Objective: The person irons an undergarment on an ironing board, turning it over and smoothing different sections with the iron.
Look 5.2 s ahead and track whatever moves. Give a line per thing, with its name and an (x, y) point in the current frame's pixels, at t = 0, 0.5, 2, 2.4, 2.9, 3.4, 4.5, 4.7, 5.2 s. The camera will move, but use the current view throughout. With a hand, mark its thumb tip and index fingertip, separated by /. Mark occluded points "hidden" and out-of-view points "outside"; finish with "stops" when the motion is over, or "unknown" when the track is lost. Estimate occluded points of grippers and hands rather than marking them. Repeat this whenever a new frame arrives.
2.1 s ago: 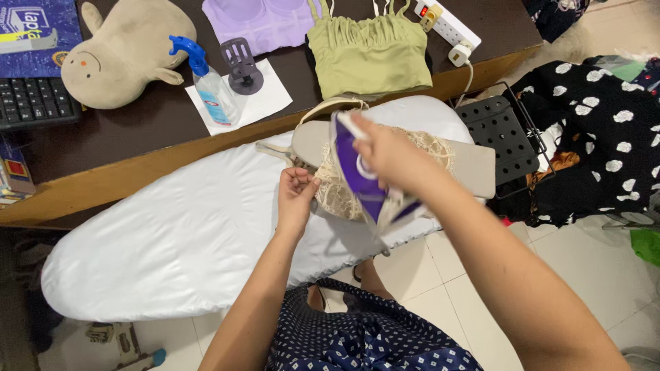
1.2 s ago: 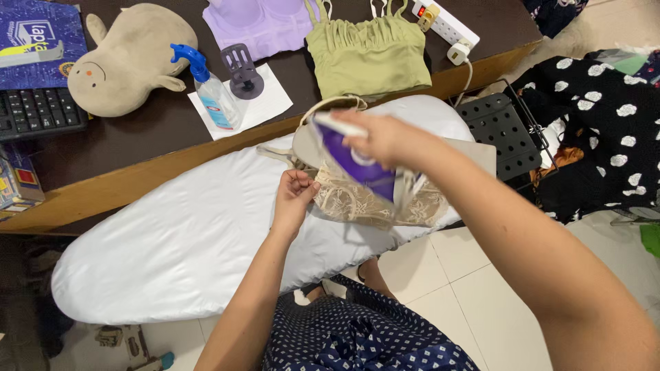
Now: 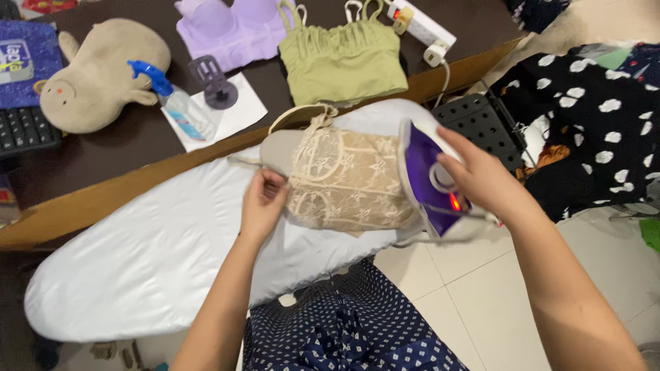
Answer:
purple and white iron: (435, 183) (453, 192) (416, 177) (382, 178) (396, 179) (520, 151) (478, 143) (476, 144) (493, 147)
beige lace bustier: (345, 179) (352, 183) (335, 186) (321, 190) (318, 188) (263, 173) (158, 263) (187, 245) (222, 243)
white padded ironing board: (222, 232) (222, 232) (222, 232) (222, 232) (222, 232) (222, 232) (222, 232) (222, 232) (244, 235)
left hand: (289, 188)/(281, 181) (327, 179)/(309, 142) (319, 177)/(305, 149) (297, 188)/(260, 158) (280, 168)/(262, 161) (175, 141)/(182, 144) (15, 205)/(35, 196) (133, 183)/(136, 191) (147, 204)/(138, 199)
right hand: (440, 160)/(439, 129) (455, 177)/(452, 145) (412, 166)/(398, 136) (375, 173)/(345, 147) (377, 170)/(353, 141) (520, 141)/(530, 127) (484, 137)/(492, 117) (482, 141)/(495, 119) (445, 142)/(459, 120)

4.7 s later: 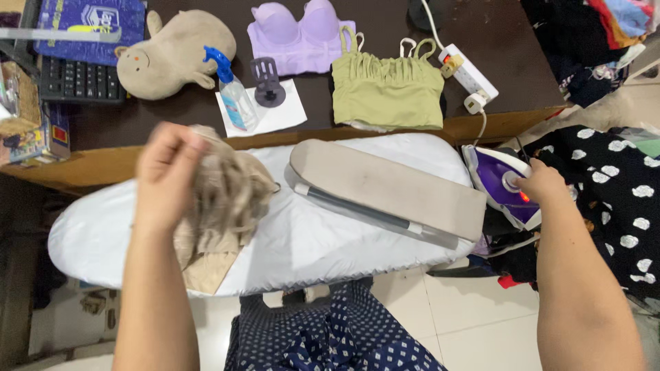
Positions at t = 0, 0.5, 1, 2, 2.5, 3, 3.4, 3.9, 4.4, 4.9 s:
purple and white iron: (505, 185) (527, 195) stops
beige lace bustier: (222, 206) (245, 222) (245, 222) (261, 224) (336, 208) (414, 129) (387, 180) (380, 181) (389, 184) (391, 170)
white padded ironing board: (270, 214) (267, 219) (267, 218) (265, 231) stops
gray sleeve board: (388, 189) (388, 185) (388, 185) (403, 207) stops
left hand: (195, 139)/(195, 147) (192, 168)/(186, 164) (236, 172)/(224, 153) (263, 217)/(273, 198) (274, 173)/(284, 167) (352, 178)/(373, 170) (342, 195)/(348, 192) (384, 175)/(363, 168) (379, 165)/(355, 150) (275, 69)/(274, 65)
right hand: (512, 183)/(530, 164) (475, 171)/(492, 154) (390, 174)/(405, 156) (284, 217)/(279, 188) (423, 166)/(425, 163) (540, 158)/(534, 157) (456, 207)/(453, 201) (434, 165)/(440, 170) (476, 133)/(483, 115) (585, 88)/(570, 76)

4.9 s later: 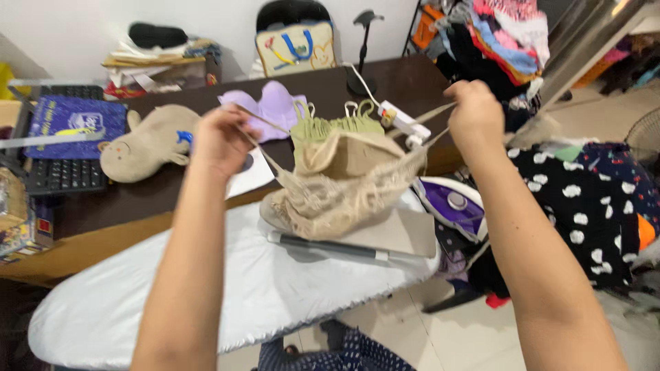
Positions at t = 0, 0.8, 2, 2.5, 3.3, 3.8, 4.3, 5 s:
beige lace bustier: (340, 185) (256, 203) (281, 198) (290, 207) (264, 221) (272, 195) (195, 201) (208, 259)
left hand: (234, 118)/(233, 115) (156, 121)/(179, 131) (192, 176)/(206, 172) (253, 255)/(248, 217) (143, 168)/(166, 165) (157, 168)/(175, 166) (61, 187)/(61, 197) (122, 364)/(121, 359)
right hand: (463, 102)/(451, 95) (323, 90)/(307, 64) (345, 116)/(336, 124) (354, 212)/(336, 186) (335, 140)/(311, 149) (343, 139)/(339, 132) (247, 135)/(263, 119) (279, 298)/(271, 285)

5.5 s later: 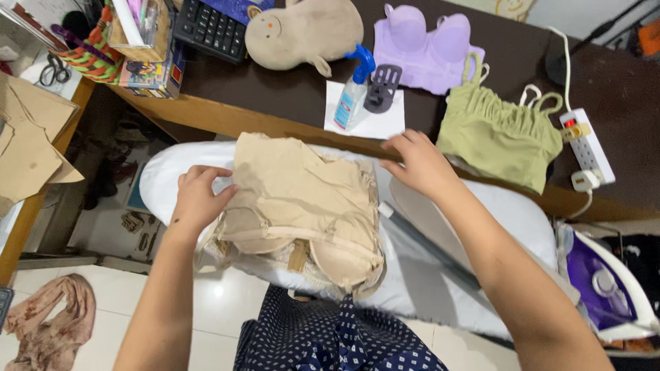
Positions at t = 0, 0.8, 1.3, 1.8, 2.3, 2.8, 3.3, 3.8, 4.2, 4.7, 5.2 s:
beige lace bustier: (304, 208) (288, 214) (273, 228) (235, 245) (242, 252) (226, 239) (274, 282) (203, 195) (259, 189) (317, 205) (395, 256)
white padded ironing board: (356, 235) (338, 239) (322, 239) (296, 247) (293, 256) stops
left hand: (233, 190)/(227, 175) (159, 201)/(170, 210) (140, 217)/(151, 229) (88, 261)/(109, 266) (101, 245)/(80, 235) (275, 231)/(264, 207) (240, 258)/(256, 248) (115, 187)/(80, 197) (244, 225)/(241, 230) (283, 291)/(285, 297) (457, 344)/(449, 338)
right hand: (385, 164)/(388, 149) (329, 226)/(321, 201) (314, 237)/(307, 210) (278, 250)/(267, 224) (288, 215)/(286, 196) (270, 214)/(274, 212) (304, 237)/(290, 216) (308, 104)/(299, 103) (336, 118)/(326, 118) (383, 142)/(375, 140) (453, 187)/(449, 192)

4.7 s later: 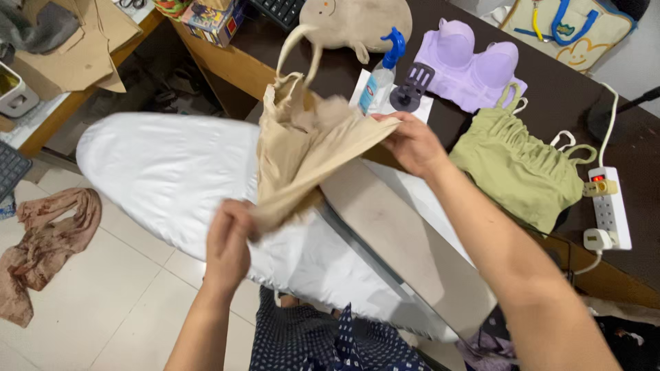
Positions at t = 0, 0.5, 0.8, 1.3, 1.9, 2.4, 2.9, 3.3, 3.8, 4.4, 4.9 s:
purple and white iron: (518, 299) (518, 299) (518, 299) (518, 299) (518, 299) (518, 299) (518, 299) (518, 299) (550, 298) (490, 286) (398, 218)
beige lace bustier: (307, 149) (363, 225) (373, 231) (372, 225) (359, 229) (368, 232) (364, 228) (372, 232) (349, 234) stops
left hand: (250, 215)/(251, 223) (400, 333)/(395, 328) (367, 232)/(368, 220) (323, 211)/(322, 197) (350, 192)/(348, 164) (358, 189)/(348, 146) (356, 207)/(357, 165) (374, 217)/(372, 168) (419, 291)/(443, 255) (346, 174)/(347, 146) (254, 149)/(263, 141)
right hand: (394, 123)/(387, 119) (452, 193)/(446, 197) (457, 216)/(444, 209) (446, 289)/(437, 280) (413, 253)/(412, 231) (447, 256)/(454, 243) (387, 276)/(404, 239) (496, 244)/(515, 218) (554, 290)/(555, 287) (477, 272)/(471, 224) (382, 198)/(371, 165)

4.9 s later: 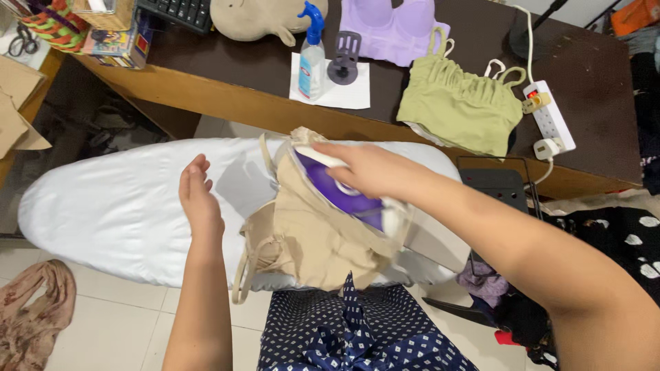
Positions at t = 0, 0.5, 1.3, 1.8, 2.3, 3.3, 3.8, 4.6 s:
purple and white iron: (349, 190) (332, 185) (341, 190) (343, 196) (369, 208) (338, 178) (340, 178) (377, 206)
beige lace bustier: (320, 225) (320, 225) (320, 225) (320, 225) (321, 219) (317, 221) (306, 220) (306, 220)
left hand: (195, 167)/(203, 156) (210, 172)/(220, 165) (175, 183)/(184, 174) (261, 159)/(266, 153) (311, 153)/(312, 142) (295, 181)/(288, 185) (294, 184)/(289, 175) (301, 167)/(300, 162)
right hand: (332, 175)/(313, 146) (328, 166)/(310, 139) (338, 174)/(326, 145) (337, 181)/(324, 150) (361, 196)/(345, 163) (332, 165)/(311, 136) (336, 163)/(321, 135) (373, 194)/(357, 159)

